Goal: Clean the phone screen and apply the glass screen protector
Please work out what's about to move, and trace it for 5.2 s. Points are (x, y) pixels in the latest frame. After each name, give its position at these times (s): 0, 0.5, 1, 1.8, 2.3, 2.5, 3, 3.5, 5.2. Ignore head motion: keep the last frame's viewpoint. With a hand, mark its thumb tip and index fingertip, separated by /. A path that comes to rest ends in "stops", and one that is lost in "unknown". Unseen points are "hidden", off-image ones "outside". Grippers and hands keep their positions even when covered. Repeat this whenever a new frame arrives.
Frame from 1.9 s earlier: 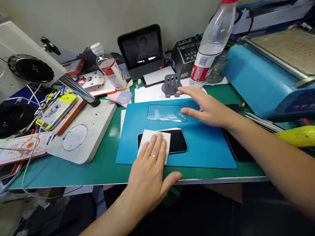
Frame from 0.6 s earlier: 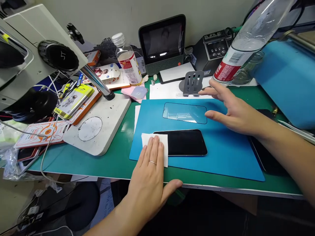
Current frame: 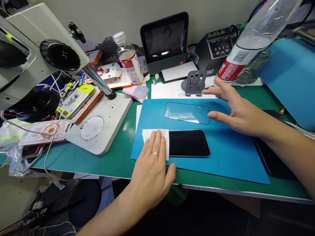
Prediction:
white cleaning wipe: (156, 142) (150, 141) (182, 137) (192, 142) (196, 154) (198, 145) (198, 145) (199, 147) (164, 144)
left hand: (171, 162)/(165, 137) (161, 169)/(156, 140) (209, 167)/(197, 136) (222, 170)/(202, 136) (225, 181)/(208, 148) (241, 177)/(212, 139) (243, 176)/(213, 139) (235, 176)/(210, 140) (185, 167)/(176, 136)
right hand: (206, 115)/(212, 76) (207, 113)/(212, 76) (207, 114)/(209, 79) (208, 116)/(207, 83) (208, 115)/(205, 87) (209, 114)/(206, 86) (208, 113)/(206, 87) (209, 114)/(206, 87) (255, 130)/(268, 109)

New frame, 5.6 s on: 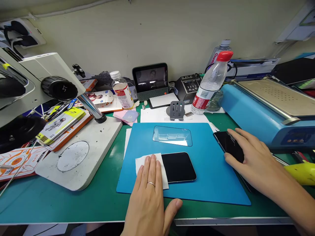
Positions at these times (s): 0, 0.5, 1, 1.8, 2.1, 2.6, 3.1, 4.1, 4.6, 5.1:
white cleaning wipe: (151, 168) (171, 166) (176, 165) (173, 167) (153, 168) (164, 169) (165, 169) (146, 165) (179, 162) (147, 161)
left hand: (175, 194)/(162, 160) (210, 198)/(180, 157) (216, 202)/(186, 157) (210, 201)/(184, 159) (178, 197)/(167, 161) (201, 201)/(175, 161) (197, 201)/(176, 161) unknown

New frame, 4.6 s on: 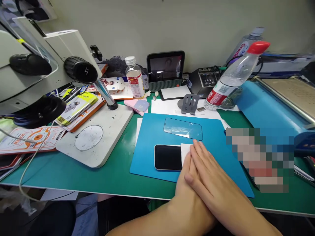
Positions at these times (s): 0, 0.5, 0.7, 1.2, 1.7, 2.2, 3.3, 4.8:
white cleaning wipe: (190, 155) (160, 150) (164, 152) (188, 150) (159, 152) (178, 160) (160, 151) (170, 148)
left hand: (219, 191)/(217, 161) (176, 183)/(179, 159) (194, 180)/(196, 160) (210, 187)/(214, 159) (179, 183)/(181, 157) (191, 186)/(195, 164) (172, 176)/(180, 156) (188, 176)/(192, 153)
right hand: (185, 174)/(189, 146) (141, 173)/(150, 143) (151, 180)/(157, 147) (177, 163)/(181, 139) (141, 172)/(150, 143) (167, 188)/(170, 153) (145, 170)/(154, 143) (157, 164)/(165, 139)

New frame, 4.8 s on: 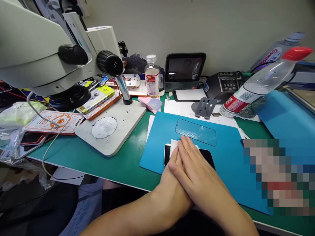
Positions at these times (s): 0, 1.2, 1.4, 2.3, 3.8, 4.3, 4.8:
white cleaning wipe: (182, 150) (203, 168) (210, 165) (160, 150) (184, 124) stops
glass screen protector: (196, 132) (196, 132) (196, 132) (196, 132) (194, 131) (195, 129) (198, 125)
left hand: (198, 181)/(204, 158) (212, 206)/(219, 181) (218, 203)/(225, 178) (181, 184)/(184, 157) (171, 118)/(173, 118) (181, 131)/(175, 133) (186, 134)/(176, 139)
right hand: (169, 162)/(176, 140) (187, 191)/(190, 157) (195, 182)/(197, 152) (148, 170)/(157, 144) (193, 137)/(191, 122) (194, 135)/(195, 118) (196, 131)/(198, 114)

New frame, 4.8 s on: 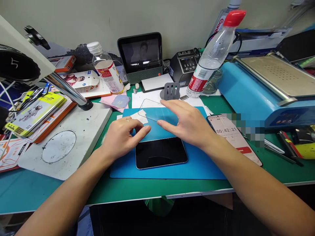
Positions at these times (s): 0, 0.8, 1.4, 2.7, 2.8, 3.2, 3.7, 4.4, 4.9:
glass screen protector: (161, 113) (145, 125) (145, 126) (146, 126) (147, 126) (152, 125) (160, 121) (152, 118) (151, 117)
left hand: (149, 127)/(142, 134) (164, 148)/(157, 113) (163, 145)/(156, 113) (158, 149)/(151, 109) (159, 147)/(151, 107) (156, 137)/(148, 103) (154, 133)/(151, 106) (152, 136)/(134, 94) (150, 132)/(134, 96)
right hand: (159, 120)/(158, 102) (152, 143)/(146, 116) (152, 145)/(143, 116) (150, 150)/(146, 113) (149, 151)/(147, 112) (151, 151)/(155, 98) (156, 144)/(169, 80) (153, 132)/(157, 89) (151, 136)/(150, 110)

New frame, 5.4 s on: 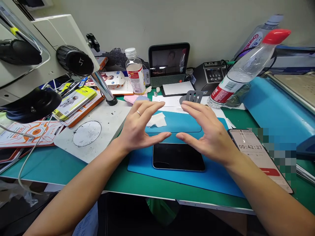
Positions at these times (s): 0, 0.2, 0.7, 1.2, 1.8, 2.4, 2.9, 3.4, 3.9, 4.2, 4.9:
glass screen protector: (174, 119) (174, 124) (188, 159) (181, 158) stops
left hand: (171, 132)/(168, 104) (170, 138)/(169, 108) (166, 175)/(166, 140) (159, 167)/(161, 141) (158, 167)/(158, 140) (158, 170)/(160, 143) (159, 166)/(158, 140) (158, 164)/(158, 141) stops
right hand: (176, 134)/(178, 106) (178, 137)/(178, 107) (194, 169)/(195, 138) (188, 168)/(191, 138) (190, 165)/(193, 135) (187, 166)/(194, 133) (186, 165)/(193, 134) (188, 167)/(195, 133) (190, 167)/(194, 135) (196, 168)/(194, 139) (197, 168)/(195, 140)

